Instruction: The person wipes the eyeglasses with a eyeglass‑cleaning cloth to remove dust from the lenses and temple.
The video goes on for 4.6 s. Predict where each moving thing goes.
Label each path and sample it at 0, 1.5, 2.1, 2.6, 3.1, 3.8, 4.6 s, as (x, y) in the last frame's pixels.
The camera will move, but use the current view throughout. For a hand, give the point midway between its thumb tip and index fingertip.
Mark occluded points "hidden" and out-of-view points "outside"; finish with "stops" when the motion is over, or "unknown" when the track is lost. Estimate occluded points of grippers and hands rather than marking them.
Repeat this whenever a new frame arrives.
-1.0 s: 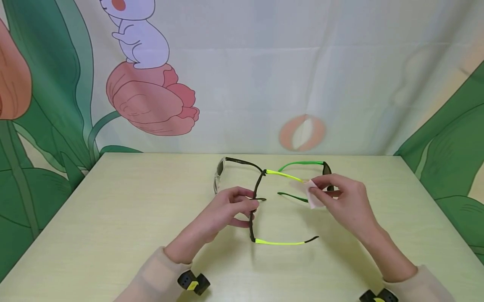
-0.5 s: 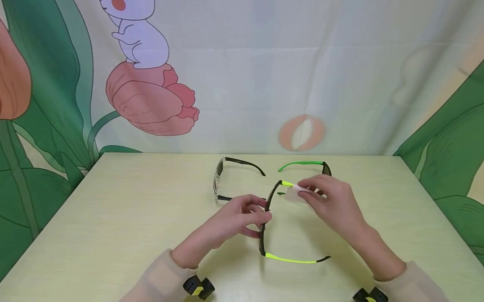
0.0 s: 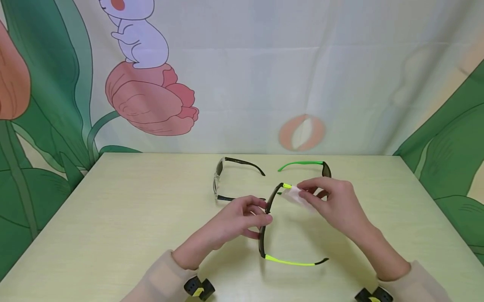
black sunglasses with neon yellow temples: (266, 217) (261, 212) (267, 218) (273, 221) (269, 214) (271, 216) (270, 202)
pale pink cleaning cloth: (297, 197) (309, 192) (297, 194) (297, 194) (307, 191) (302, 192) (320, 185)
left hand: (262, 206) (256, 201) (263, 206) (268, 208) (264, 203) (267, 204) (265, 193)
right hand: (287, 187) (300, 186) (290, 188) (287, 187) (296, 186) (295, 186) (305, 181)

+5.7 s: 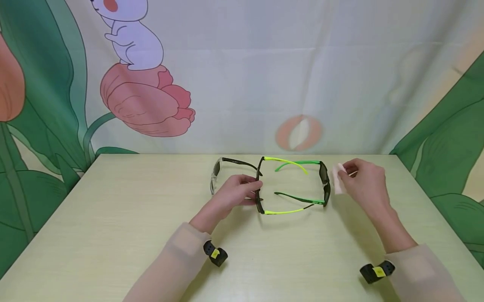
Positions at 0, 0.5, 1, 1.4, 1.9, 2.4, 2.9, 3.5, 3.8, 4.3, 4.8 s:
black sunglasses with neon yellow temples: (259, 185) (260, 183) (262, 183) (263, 186) (266, 185) (267, 186) (267, 178) stops
black sunglasses with green temples: (326, 183) (326, 183) (325, 187) (326, 194) (339, 186) (340, 184) (331, 189) (319, 194) (312, 193) (308, 191) (302, 180)
pale pink cleaning cloth: (339, 179) (332, 180) (324, 185) (324, 186) (335, 185) (338, 185) (328, 185) (312, 186) (306, 185) (302, 181) (295, 180)
left hand: (253, 179) (254, 178) (255, 175) (256, 173) (258, 174) (259, 173) (282, 186) (294, 204) (294, 206) (288, 198) (277, 191)
right hand: (325, 168) (320, 168) (312, 174) (315, 179) (325, 177) (327, 175) (318, 176) (304, 176) (298, 175) (292, 169) (288, 171)

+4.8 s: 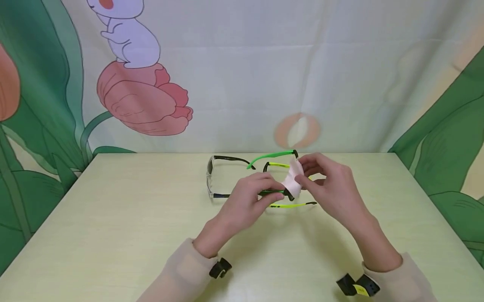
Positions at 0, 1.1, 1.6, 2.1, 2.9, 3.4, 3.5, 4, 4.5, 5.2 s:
black sunglasses with green temples: (294, 175) (285, 170) (288, 177) (284, 176) (283, 174) (282, 174) (282, 174) (282, 174) (283, 176) (294, 180)
pale pink cleaning cloth: (293, 179) (285, 201) (296, 191) (289, 194) (290, 190) (284, 194) (279, 197) (284, 194) (292, 187) (309, 181)
left hand: (275, 190) (263, 187) (261, 195) (259, 195) (261, 195) (261, 194) (261, 194) (262, 195) (262, 196) (260, 201)
right hand: (286, 169) (271, 190) (283, 177) (275, 185) (277, 180) (273, 187) (272, 190) (273, 185) (281, 179) (295, 169)

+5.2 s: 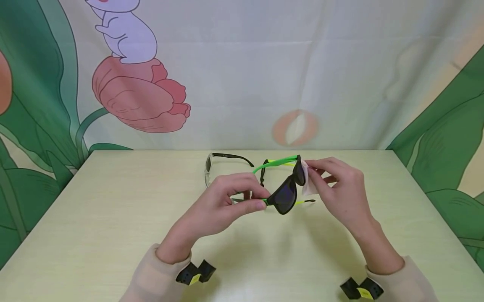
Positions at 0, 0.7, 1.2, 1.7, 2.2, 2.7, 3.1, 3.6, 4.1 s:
black sunglasses with green temples: (293, 179) (289, 177) (294, 185) (293, 181) (293, 181) (295, 192) (295, 192) (288, 201) (284, 206)
pale pink cleaning cloth: (308, 180) (300, 184) (309, 181) (303, 183) (302, 181) (310, 179) (313, 176) (295, 198) (292, 206)
left hand: (259, 199) (258, 200) (259, 207) (259, 205) (260, 206) (260, 215) (257, 214) (254, 208) (254, 206)
right hand: (294, 167) (286, 173) (294, 168) (289, 171) (289, 172) (296, 167) (298, 165) (285, 189) (278, 202)

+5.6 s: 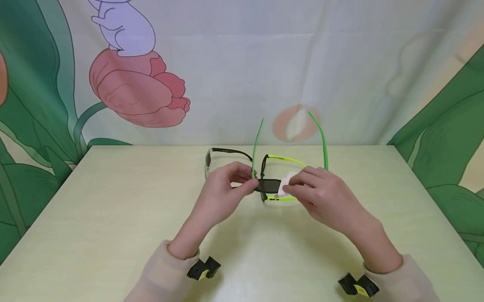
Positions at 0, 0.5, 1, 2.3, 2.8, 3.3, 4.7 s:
pale pink cleaning cloth: (285, 185) (279, 184) (273, 192) (272, 188) (273, 187) (273, 190) (294, 185)
left hand: (250, 177) (250, 174) (257, 179) (259, 181) (260, 181) (261, 184) (255, 180)
right hand: (278, 187) (274, 184) (268, 189) (264, 185) (266, 184) (267, 187) (286, 184)

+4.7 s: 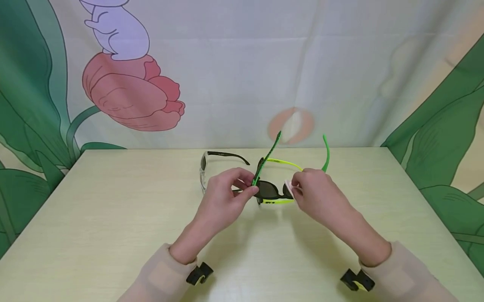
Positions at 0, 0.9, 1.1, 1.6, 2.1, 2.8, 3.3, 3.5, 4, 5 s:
black sunglasses with green temples: (281, 195) (282, 194) (282, 194) (281, 194) (282, 194) (281, 194) (272, 191) (271, 190) (268, 196) (256, 209)
pale pink cleaning cloth: (290, 187) (288, 187) (288, 187) (294, 186) (291, 188) (292, 186) (293, 178) (301, 170) (307, 159) (290, 209)
left hand: (250, 182) (252, 183) (252, 184) (252, 184) (252, 184) (252, 183) (245, 179) (243, 178) (238, 178) (231, 179)
right hand: (282, 187) (281, 185) (281, 185) (287, 185) (282, 186) (285, 185) (285, 177) (291, 165) (295, 157) (283, 202)

